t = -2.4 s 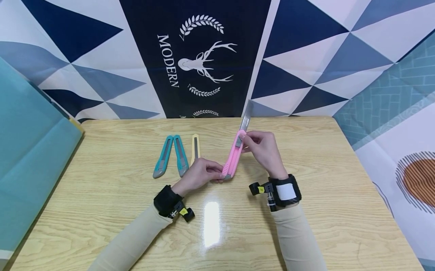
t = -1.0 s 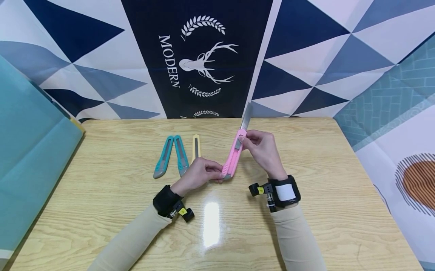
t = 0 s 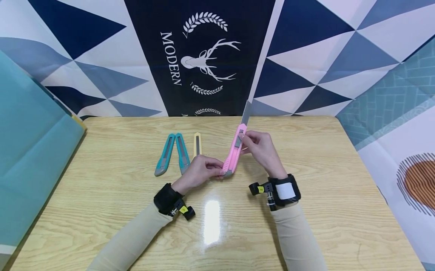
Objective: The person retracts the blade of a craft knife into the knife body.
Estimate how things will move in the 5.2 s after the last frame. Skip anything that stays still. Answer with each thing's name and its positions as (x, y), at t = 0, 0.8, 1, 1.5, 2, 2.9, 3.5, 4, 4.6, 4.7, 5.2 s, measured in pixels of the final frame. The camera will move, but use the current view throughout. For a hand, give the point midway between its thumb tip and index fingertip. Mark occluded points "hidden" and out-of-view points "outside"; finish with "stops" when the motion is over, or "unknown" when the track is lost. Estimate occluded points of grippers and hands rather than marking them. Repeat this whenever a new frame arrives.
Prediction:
right hand: (246, 137) (245, 138) (245, 138) (246, 138) (244, 139) (244, 141) (242, 140) (241, 140) stops

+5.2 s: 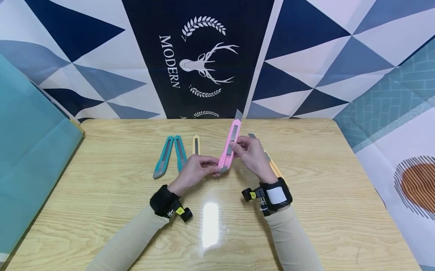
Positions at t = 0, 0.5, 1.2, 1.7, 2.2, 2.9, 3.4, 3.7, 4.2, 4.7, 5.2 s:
right hand: (237, 144) (236, 145) (234, 144) (232, 148) (231, 147) (230, 147) (230, 147) (230, 149) (229, 149) (228, 149) (232, 146)

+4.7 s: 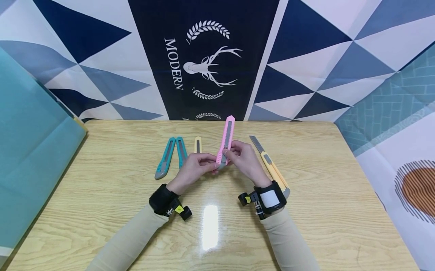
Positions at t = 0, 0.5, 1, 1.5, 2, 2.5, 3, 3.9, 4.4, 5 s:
pink craft knife: (226, 143) (226, 146) (223, 154) (215, 157) stops
yellow-orange craft knife: (275, 172) (275, 172) (275, 172) (275, 172) (275, 172) (275, 172) (275, 172) (270, 175) (261, 175) (234, 155)
left hand: (226, 163) (226, 166) (217, 158) (214, 155) (213, 154) (213, 154) (213, 155) (217, 159) (218, 160) (226, 165)
right hand: (230, 150) (234, 148) (232, 155) (224, 157) (224, 157) (223, 158) (240, 151) (278, 170) (268, 166) (246, 147)

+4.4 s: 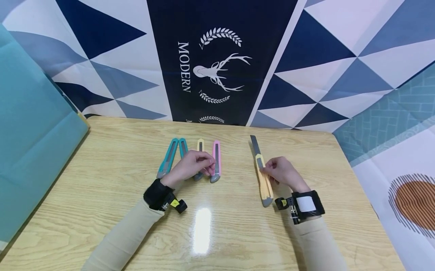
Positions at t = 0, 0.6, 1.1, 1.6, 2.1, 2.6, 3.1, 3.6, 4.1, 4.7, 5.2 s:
yellow-orange craft knife: (263, 179) (240, 158) (235, 154) (239, 159) stops
left hand: (222, 163) (229, 168) (235, 175) (237, 179) (239, 181) (240, 181) (239, 180) stops
right hand: (270, 171) (250, 151) (246, 149) (251, 143) (254, 146) (252, 147) (252, 148) stops

